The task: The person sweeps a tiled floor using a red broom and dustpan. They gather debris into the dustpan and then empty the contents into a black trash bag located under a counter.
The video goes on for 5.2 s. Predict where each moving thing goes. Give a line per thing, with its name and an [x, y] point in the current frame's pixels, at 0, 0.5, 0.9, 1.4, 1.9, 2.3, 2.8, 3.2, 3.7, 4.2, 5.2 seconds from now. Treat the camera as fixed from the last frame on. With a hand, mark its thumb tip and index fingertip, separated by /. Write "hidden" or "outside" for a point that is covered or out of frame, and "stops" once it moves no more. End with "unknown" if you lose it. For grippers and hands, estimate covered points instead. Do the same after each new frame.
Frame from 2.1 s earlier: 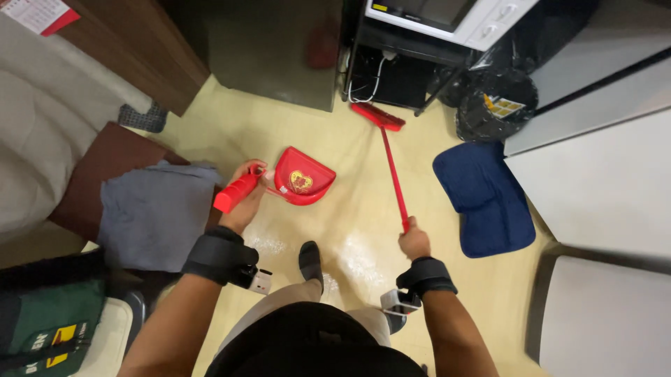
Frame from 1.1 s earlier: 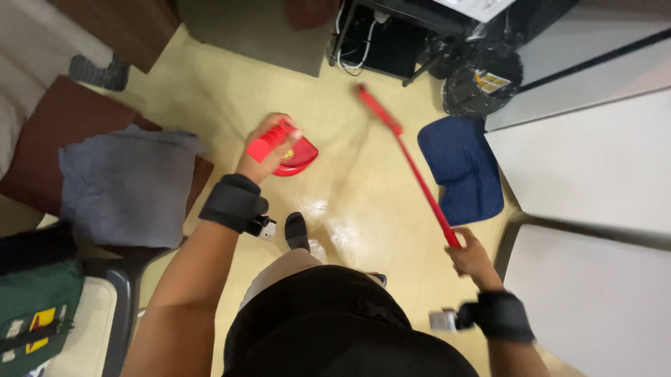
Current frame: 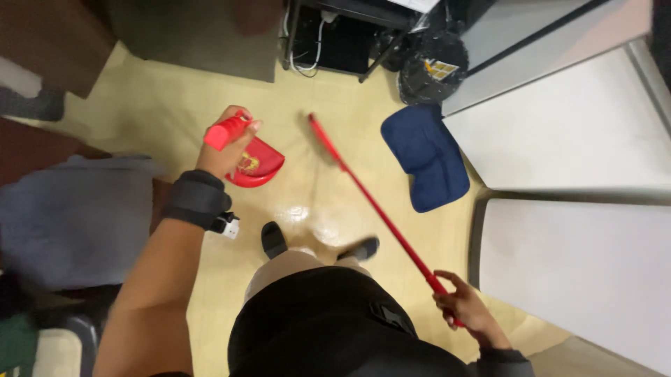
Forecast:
red broom: [377, 207] [409, 151] [361, 165] [327, 183] [303, 163] [307, 200] [354, 208] [391, 202] [378, 213] [369, 208] [411, 203]
red long-handled dustpan: [248, 159] [233, 155] [220, 155] [221, 159] [198, 177] [202, 175] [214, 165] [225, 174] [275, 184] [274, 181] [248, 171]
left hand: [256, 124]/[248, 122] [235, 150]/[229, 143] [217, 154]/[212, 150] [215, 131]/[209, 128] [189, 153]/[185, 149] [183, 146]/[178, 142] [200, 148]/[193, 141] [229, 149]/[228, 142] [287, 173]/[296, 167] [270, 176]/[275, 169] [231, 138]/[223, 131]
right hand: [434, 296]/[433, 275] [432, 209]/[433, 200] [392, 241]/[392, 232] [405, 240]/[399, 216] [366, 215]/[356, 193] [382, 264]/[363, 237] [439, 268]/[433, 243] [511, 266]/[494, 238] [449, 243]/[440, 234] [431, 225]/[427, 226] [479, 230]/[492, 229]

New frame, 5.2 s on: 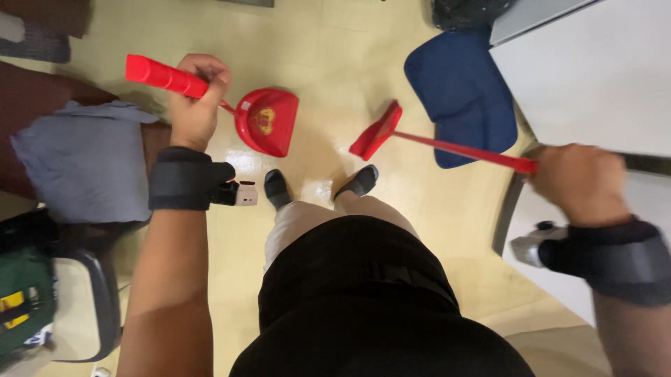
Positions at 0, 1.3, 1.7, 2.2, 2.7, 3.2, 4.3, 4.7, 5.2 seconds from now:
red broom: [442, 146] hidden [389, 143] [395, 183] [498, 205] [506, 217] [501, 221] [498, 228] [487, 217]
red long-handled dustpan: [252, 117] [247, 113] [276, 115] [275, 114] [290, 132] [441, 173] [588, 27] [592, 33] outside
left hand: [227, 77]/[217, 69] [249, 62]/[241, 55] [285, 63]/[279, 55] [273, 67]/[265, 58] [281, 94]/[267, 88] [489, 98]/[473, 82] [475, 221]/[496, 218] [479, 211]/[502, 210] outside

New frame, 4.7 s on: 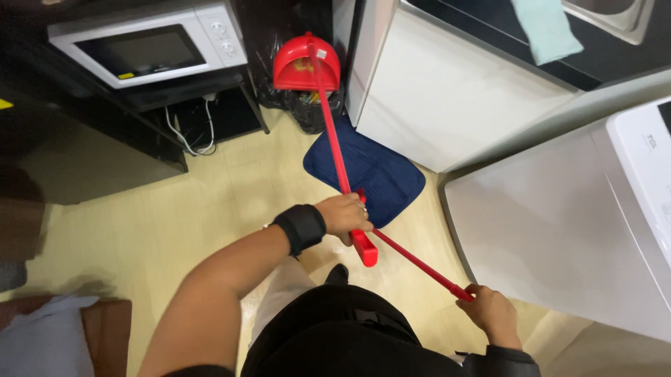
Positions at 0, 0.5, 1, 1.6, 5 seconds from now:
red broom: [401, 249] [386, 245] [411, 259] [385, 256] hidden
red long-handled dustpan: [323, 96] [304, 123] [268, 201] [283, 179] hidden
left hand: [345, 241]/[359, 231] [346, 170]/[334, 144] [277, 149]/[264, 143] [284, 161]/[272, 152] unknown
right hand: [458, 302]/[466, 291] [445, 312]/[457, 304] [500, 324]/[504, 307] [459, 293]/[466, 273] unknown

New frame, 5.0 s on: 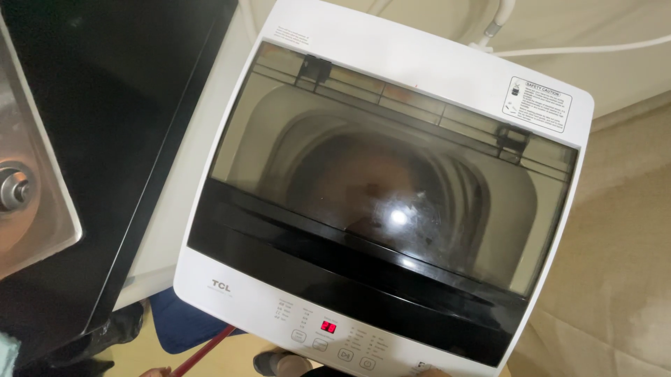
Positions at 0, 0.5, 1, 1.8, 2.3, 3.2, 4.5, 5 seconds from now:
red long-handled dustpan: hidden hidden [195, 356] [220, 365] outside outside outside outside

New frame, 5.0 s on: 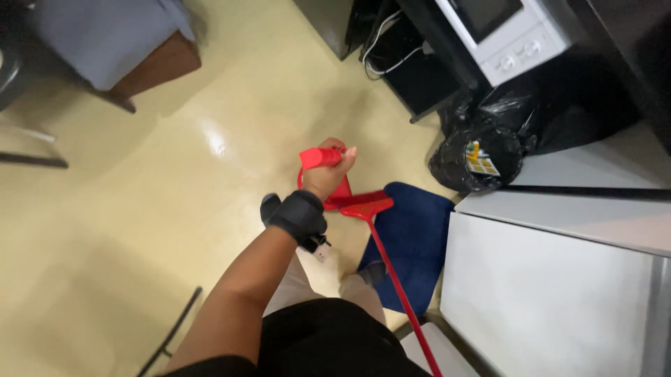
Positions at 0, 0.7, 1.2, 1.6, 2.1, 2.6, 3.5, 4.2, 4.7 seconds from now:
red broom: [393, 274] [458, 199] [376, 191] [431, 199] [356, 185] [407, 178] [353, 196] [362, 180] [378, 184]
red long-handled dustpan: [327, 175] [250, 119] [219, 128] [219, 133] [206, 146] [197, 145] [193, 146] [189, 140] [187, 142]
left hand: [354, 152]/[343, 155] [262, 84]/[253, 87] [269, 98]/[259, 103] [265, 97]/[255, 104] [216, 97]/[209, 102] [225, 102]/[215, 107] [221, 104]/[212, 110] [233, 99]/[224, 105] [242, 105]/[232, 111]
right hand: [452, 366]/[449, 345] [484, 278]/[486, 274] [433, 266]/[441, 251] [491, 287]/[501, 275] [409, 254]/[417, 249] [472, 250]/[483, 234] [438, 258]/[443, 241] [407, 247]/[409, 234] [458, 253]/[467, 240]

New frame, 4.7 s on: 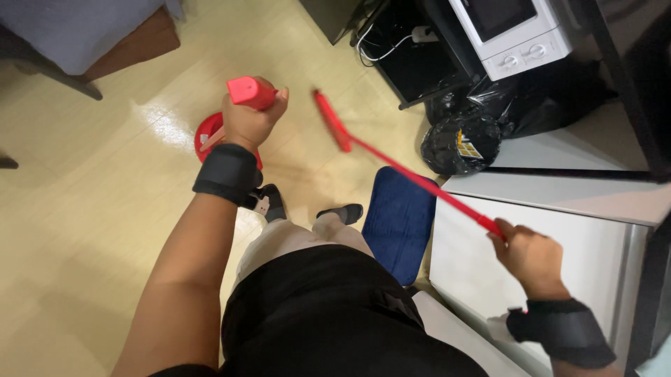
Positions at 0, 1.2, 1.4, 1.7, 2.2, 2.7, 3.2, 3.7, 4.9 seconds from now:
red broom: [404, 172] [399, 181] [434, 161] [409, 162] [379, 184] [418, 161] [327, 173] [433, 142] [389, 168]
red long-handled dustpan: [226, 131] [227, 128] [234, 136] [237, 138] [233, 134] [235, 137] [229, 136] [238, 133] [242, 139]
left hand: [285, 92]/[273, 98] [282, 92]/[270, 98] [269, 93]/[256, 98] [257, 92]/[246, 96] [255, 86]/[244, 92] [253, 86]/[242, 92] [248, 86]/[237, 91] [246, 90]/[234, 94] [255, 89]/[243, 93]
right hand: [487, 236]/[494, 223] [490, 250]/[503, 249] [496, 222]/[517, 225] [471, 213]/[483, 211] [482, 230]/[492, 219] [469, 213]/[482, 215] [401, 224]/[417, 221] [516, 195]/[536, 191] [433, 235]/[437, 232]

